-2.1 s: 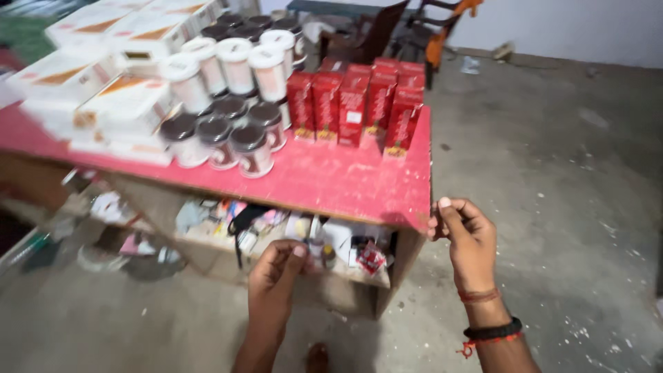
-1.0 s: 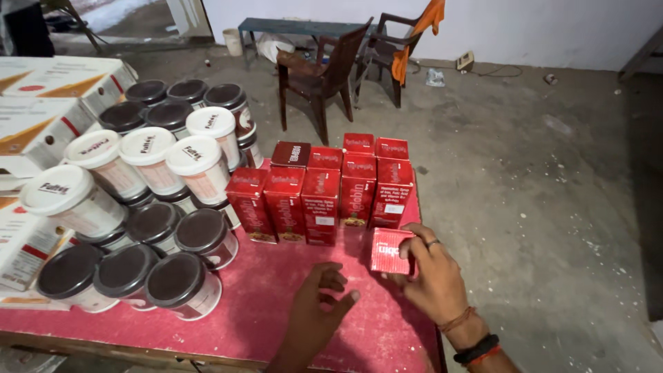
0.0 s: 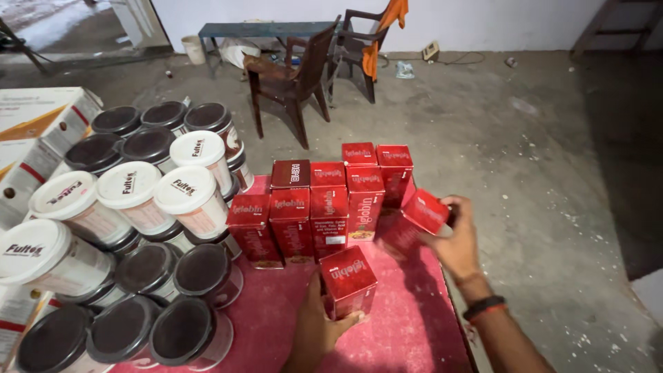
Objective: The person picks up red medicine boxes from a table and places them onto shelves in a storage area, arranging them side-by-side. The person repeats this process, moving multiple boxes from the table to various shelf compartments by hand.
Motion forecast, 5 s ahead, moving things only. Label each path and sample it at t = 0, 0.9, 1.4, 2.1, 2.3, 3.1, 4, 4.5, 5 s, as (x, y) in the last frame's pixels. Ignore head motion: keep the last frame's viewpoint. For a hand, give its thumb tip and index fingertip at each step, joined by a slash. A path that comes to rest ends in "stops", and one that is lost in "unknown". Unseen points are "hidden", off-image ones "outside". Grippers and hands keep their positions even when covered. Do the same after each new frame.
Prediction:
red Iglobin syrup box: (348, 285) (344, 343) outside outside outside hidden hidden hidden hidden
red Iglobin syrup box: (413, 223) (398, 328) outside outside outside hidden hidden hidden hidden
left hand: (361, 314)/(326, 262) (359, 354)/(342, 310) outside outside outside unknown
right hand: (420, 230)/(441, 197) (393, 345)/(397, 317) outside outside outside unknown

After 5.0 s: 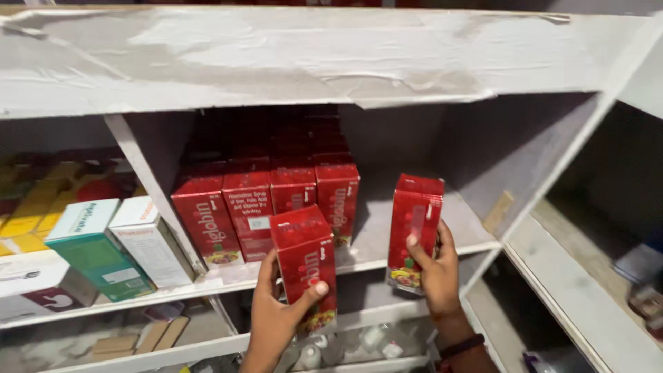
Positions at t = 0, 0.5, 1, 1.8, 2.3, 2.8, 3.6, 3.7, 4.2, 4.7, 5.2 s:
red Iglobin syrup box: (307, 269) (317, 236) (309, 220) (341, 199) (407, 191) (363, 148) (374, 149) (374, 149) hidden hidden hidden
red Iglobin syrup box: (414, 233) (392, 189) (381, 168) (354, 138) (354, 138) hidden hidden hidden hidden hidden hidden
left hand: (321, 287)/(285, 247) (323, 260)/(289, 226) (318, 259)/(290, 225) (347, 250)/(297, 215) (396, 226)/(360, 183) (349, 217)/(328, 197) (346, 271)/(337, 261) (336, 284)/(328, 275) outside unknown
right hand: (412, 239)/(424, 217) (394, 200)/(409, 172) (374, 205)/(379, 191) (370, 186)/(364, 178) (391, 240)/(387, 222) (359, 174)/(359, 166) (372, 195)/(374, 188) (382, 200)/(382, 197) outside outside unknown

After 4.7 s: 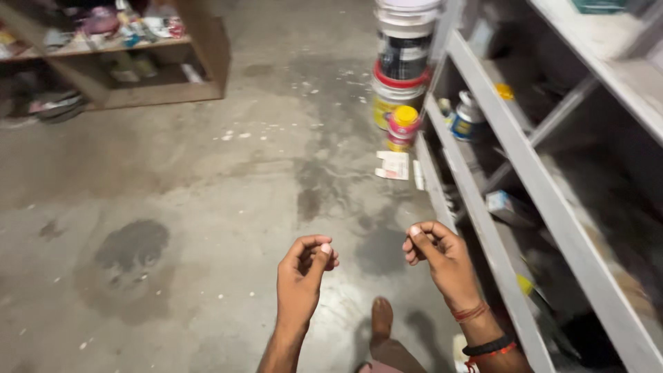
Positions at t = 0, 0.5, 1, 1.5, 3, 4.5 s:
left hand: (326, 246)/(329, 241) (260, 155)/(262, 154) (212, 81)/(214, 81) (167, 13)/(168, 10) outside outside
right hand: (417, 233)/(408, 235) (331, 124)/(328, 131) (259, 46)/(258, 53) outside outside outside

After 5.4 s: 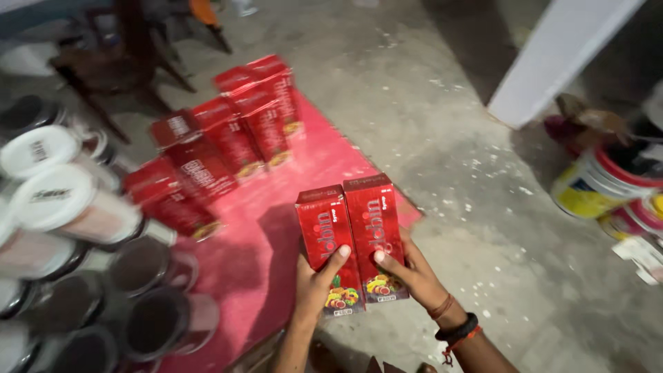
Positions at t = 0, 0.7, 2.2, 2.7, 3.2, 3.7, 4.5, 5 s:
red Iglobin syrup box: (376, 238) (587, 340) outside hidden hidden hidden outside hidden
red Iglobin syrup box: (330, 250) (548, 313) outside outside hidden hidden outside hidden
left hand: (346, 245)/(336, 227) (544, 311)/(527, 282) outside outside outside outside outside outside
right hand: (380, 254)/(377, 223) (558, 340)/(558, 315) outside unknown

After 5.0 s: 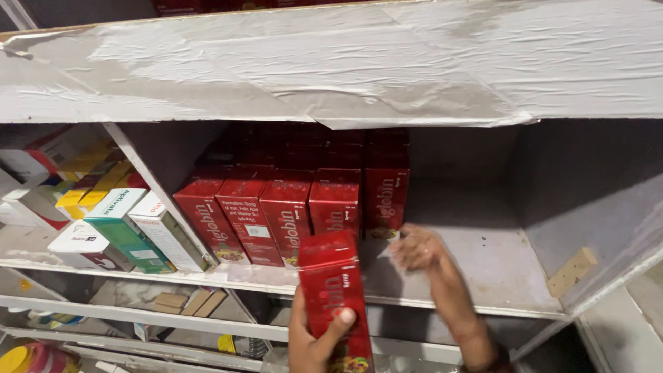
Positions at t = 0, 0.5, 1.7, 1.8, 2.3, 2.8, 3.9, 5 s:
red Iglobin syrup box: (336, 304) (419, 232) (387, 239) (387, 239) hidden hidden hidden hidden
left hand: (350, 310)/(328, 272) (365, 284)/(344, 250) outside/(279, 371) outside outside outside unknown
right hand: (431, 246)/(411, 231) (404, 269)/(412, 253) (390, 293)/(379, 301) (351, 319)/(342, 329) outside outside outside unknown

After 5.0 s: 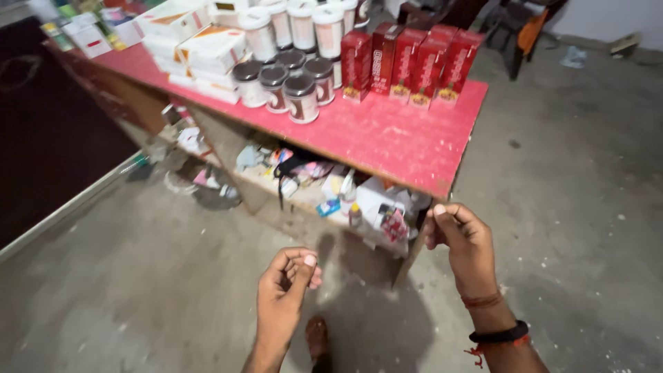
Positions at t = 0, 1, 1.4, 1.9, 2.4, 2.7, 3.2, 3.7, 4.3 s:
red Iglobin syrup box: (355, 66) (355, 66) (429, 56) (450, 69) (457, 122) (493, 165) outside outside hidden
red Iglobin syrup box: (427, 74) (427, 74) (514, 31) (495, 58) (496, 126) (534, 185) outside outside hidden
left hand: (309, 262)/(312, 258) (417, 123)/(415, 98) (409, 109)/(412, 86) (437, 138)/(433, 103) (442, 184)/(438, 155) (482, 221)/(491, 207) outside outside unknown
right hand: (440, 213)/(430, 220) (488, 131)/(515, 102) (488, 126)/(510, 104) (481, 152)/(515, 117) (471, 205)/(506, 185) (524, 253)/(550, 248) outside unknown

